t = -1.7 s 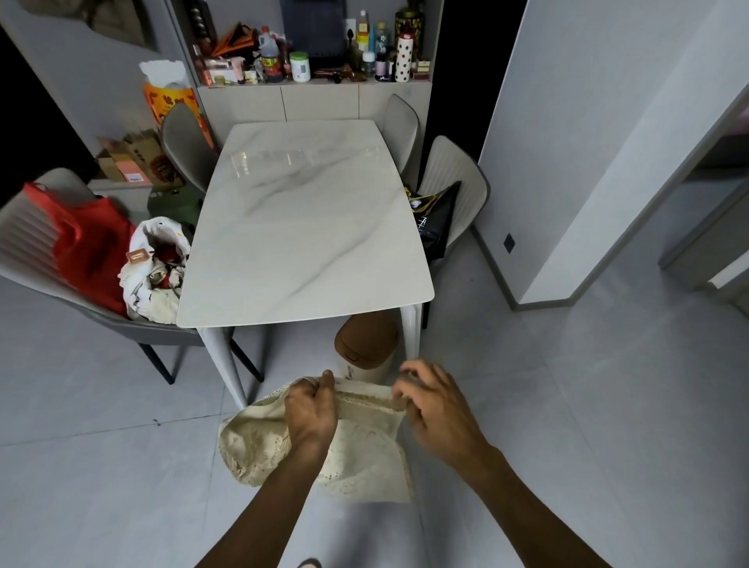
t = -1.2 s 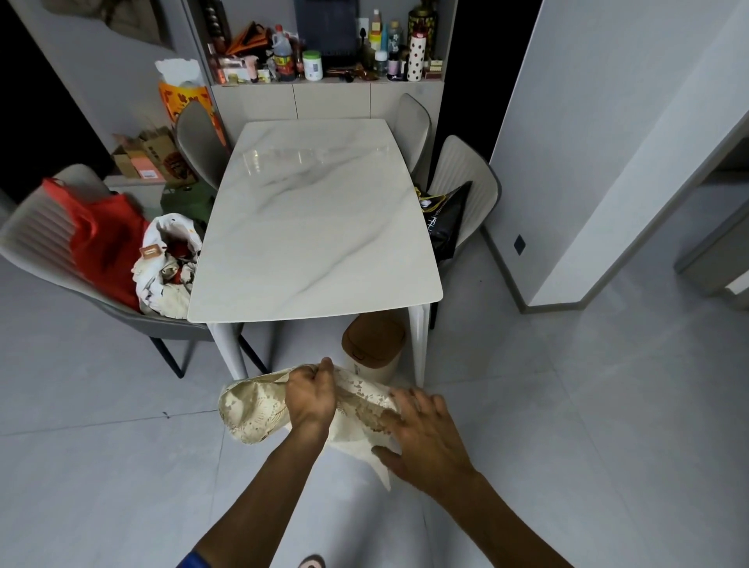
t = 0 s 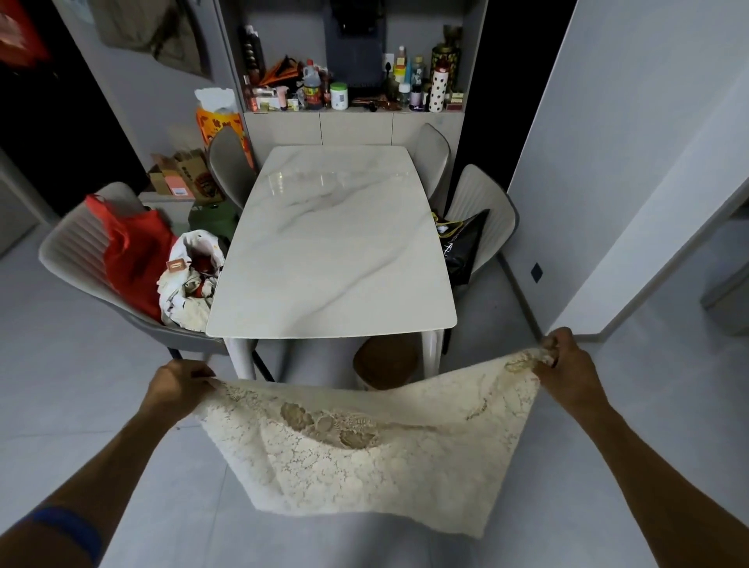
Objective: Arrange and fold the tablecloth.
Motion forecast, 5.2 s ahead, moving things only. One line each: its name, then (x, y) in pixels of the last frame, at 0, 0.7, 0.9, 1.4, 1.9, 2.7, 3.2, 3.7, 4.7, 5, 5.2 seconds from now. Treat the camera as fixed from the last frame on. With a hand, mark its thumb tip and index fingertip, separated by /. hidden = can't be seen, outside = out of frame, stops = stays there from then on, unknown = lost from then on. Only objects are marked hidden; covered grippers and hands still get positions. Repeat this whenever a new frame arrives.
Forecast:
cream lace tablecloth: (369, 451) (373, 407) (385, 431) (385, 408) (387, 418) (368, 393) (378, 406) (375, 413) (378, 401) (401, 407) (408, 404)
left hand: (214, 381)/(214, 384) (224, 340)/(221, 340) (269, 369)/(272, 374) (218, 338)/(216, 339) (221, 362)/(253, 360) (199, 363)/(234, 363) (256, 382)/(288, 333) (203, 362)/(216, 362) (309, 350)/(334, 344) (343, 346)/(360, 354) (299, 379)/(293, 380)
right hand: (532, 365)/(541, 350) (532, 351)/(529, 352) (502, 357)/(501, 363) (562, 334)/(558, 337) (538, 336)/(534, 346) (522, 343)/(522, 341) (498, 325)/(507, 331) (527, 387)/(518, 382) (472, 328)/(465, 334) (453, 329)/(441, 338) (491, 326)/(475, 326)

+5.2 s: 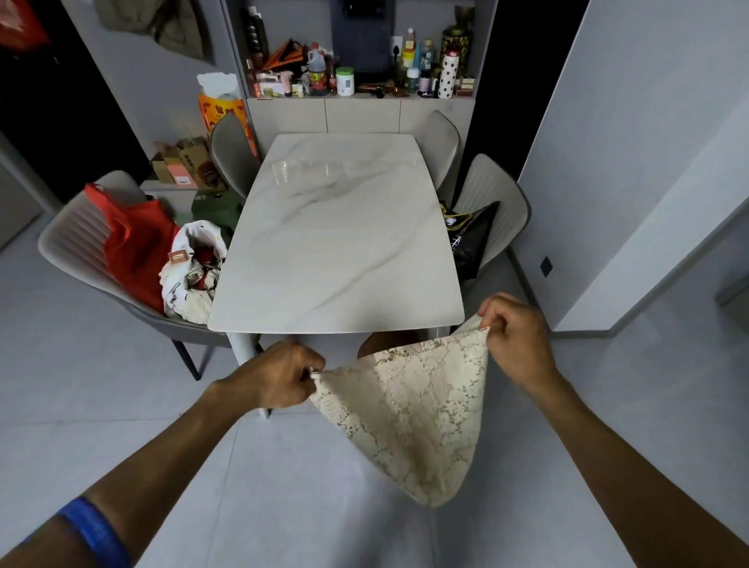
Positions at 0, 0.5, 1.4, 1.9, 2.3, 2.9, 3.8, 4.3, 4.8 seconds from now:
cream lace tablecloth: (415, 412) (360, 445) (419, 440) (387, 500) (400, 499) (361, 447) (372, 511) (389, 510) (429, 459)
left hand: (301, 382)/(295, 383) (224, 475)/(227, 468) (424, 484)/(419, 474) (424, 448)/(406, 460) (414, 473)/(416, 461) (320, 432)/(324, 433) (357, 468)/(356, 413) (405, 462)/(409, 440) (384, 450)/(386, 440)
right hand: (505, 330)/(488, 330) (503, 307)/(489, 307) (524, 292)/(506, 290) (410, 407)/(382, 404) (419, 451)/(432, 445) (418, 407)/(429, 412) (412, 421)/(420, 432) (448, 430)/(465, 437) (502, 385)/(520, 391)

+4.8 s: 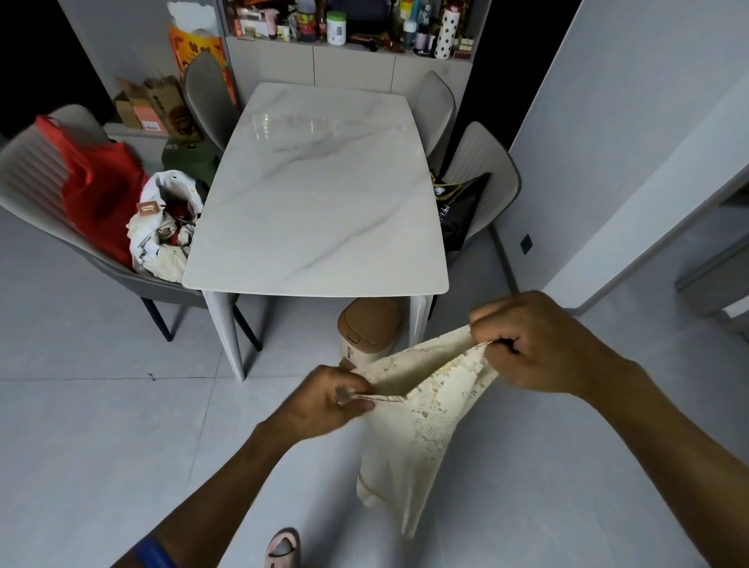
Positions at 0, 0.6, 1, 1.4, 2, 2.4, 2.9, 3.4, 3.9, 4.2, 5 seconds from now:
cream lace tablecloth: (419, 416) (377, 395) (383, 384) (376, 363) (345, 353) (349, 361) (349, 349) (369, 326) (367, 317) (340, 352) (351, 348)
left hand: (371, 407)/(374, 399) (327, 369)/(323, 359) (297, 353)/(291, 349) (294, 320)/(290, 311) (278, 312)/(268, 304) (247, 308)/(242, 303) (241, 287)/(232, 284) (229, 248)/(231, 255) (263, 287)/(268, 272) (233, 237)/(252, 249) (244, 309)/(256, 307)
right hand: (499, 344)/(518, 350) (479, 359)/(479, 357) (495, 329)/(503, 326) (501, 325)/(501, 324) (450, 332)/(479, 338) (460, 307)/(462, 312) (475, 294)/(487, 292) (489, 280)/(493, 258) (481, 262)/(472, 251) (452, 289)/(437, 288) (443, 285)/(433, 289)

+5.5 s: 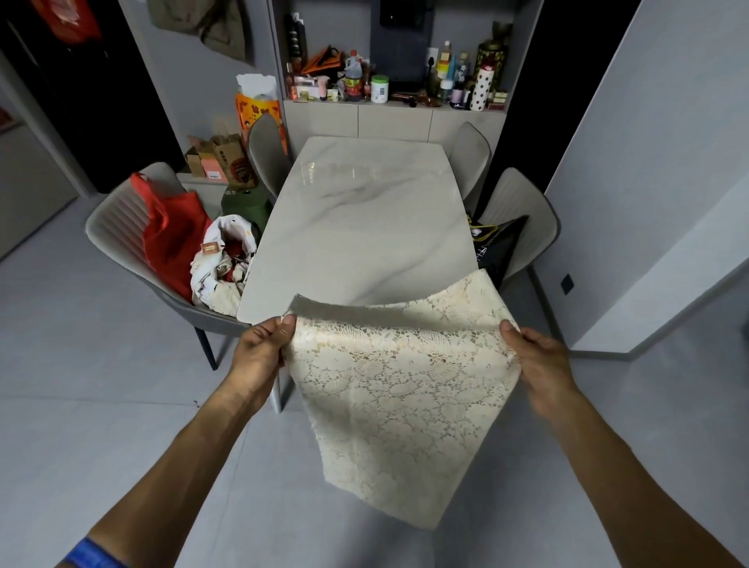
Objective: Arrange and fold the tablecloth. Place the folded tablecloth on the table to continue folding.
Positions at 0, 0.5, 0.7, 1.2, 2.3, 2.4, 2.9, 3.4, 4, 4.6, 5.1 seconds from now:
cream lace tablecloth: (400, 398) (397, 374) (400, 370) (376, 368) (370, 131) (373, 91) (361, 167) (355, 229) (352, 223) (352, 226) (355, 241)
left hand: (294, 318)/(305, 328) (310, 338)/(315, 327) (317, 338)/(322, 330) (283, 298)/(288, 301) (311, 32)/(317, 36) outside (313, 200)/(314, 201) (314, 279)/(306, 274) (310, 247)/(311, 251) (310, 258)/(305, 259) (305, 279)/(300, 274)
right hand: (497, 324)/(494, 335) (503, 310)/(497, 318) (513, 300)/(501, 301) (479, 276)/(468, 276) (437, 46)/(436, 41) (443, 12)/(443, 7) (418, 211)/(418, 207) (402, 269)/(404, 268) (395, 239)/(394, 242) (396, 247)/(401, 247) (404, 277)/(408, 277)

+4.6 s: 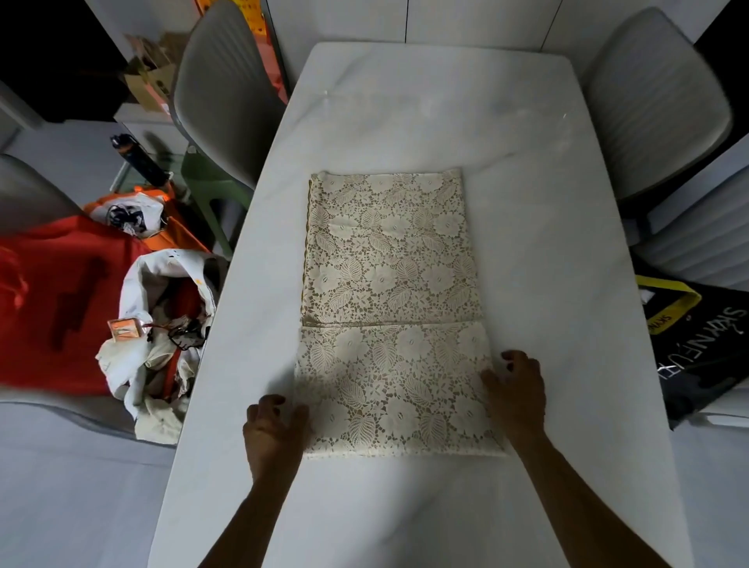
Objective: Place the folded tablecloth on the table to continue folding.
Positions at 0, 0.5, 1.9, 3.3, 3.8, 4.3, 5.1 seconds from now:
cream lace tablecloth: (393, 314) (399, 364) (392, 350) (388, 350) (391, 386) (389, 353) (401, 334)
left hand: (302, 407)/(291, 407) (287, 486)/(276, 473) (313, 405)/(295, 406) (295, 398)/(312, 385) (289, 401)/(296, 391) (304, 378)/(307, 361) (298, 469)/(301, 460)
right hand: (487, 374)/(498, 366) (507, 477)/(517, 473) (478, 397)/(480, 403) (480, 397)/(475, 378) (512, 400)/(505, 389) (487, 400)/(482, 384) (495, 467)/(485, 434)

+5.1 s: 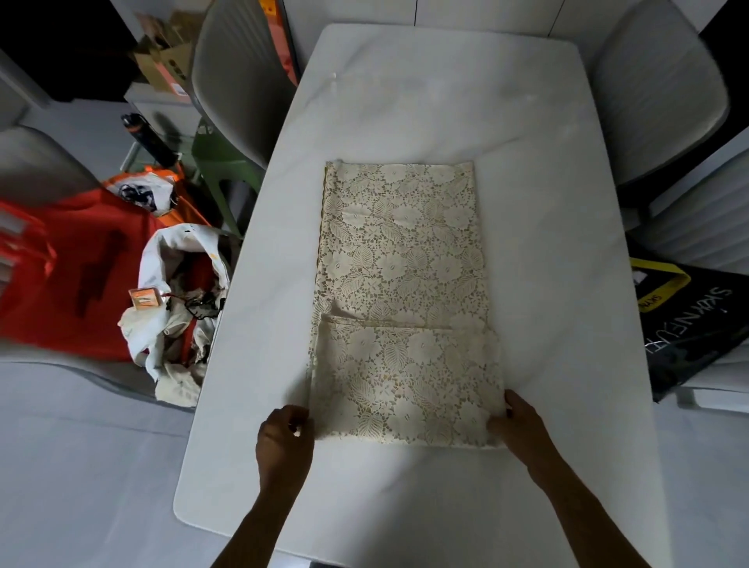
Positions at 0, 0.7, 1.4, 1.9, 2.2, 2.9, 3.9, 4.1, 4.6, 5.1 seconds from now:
cream lace tablecloth: (405, 305) (399, 319) (397, 322) (401, 327) (402, 334) (396, 316) (401, 328) (402, 363) (400, 386) (393, 379)
left hand: (309, 423)/(312, 415) (308, 439)/(294, 463) (312, 453)/(301, 456) (316, 455)/(303, 456) (304, 459)/(292, 451) (287, 351)/(289, 353) (312, 383)/(297, 380) (312, 421)/(297, 393) (311, 446)/(299, 452) (279, 410)/(291, 408)
right hand: (489, 425)/(481, 397) (497, 431)/(499, 442) (497, 440)/(505, 455) (504, 450)/(515, 447) (508, 468)/(509, 452) (497, 351)/(496, 354) (487, 385)/(497, 378) (496, 424)/(505, 409) (499, 450)/(493, 440) (517, 423)/(500, 413)

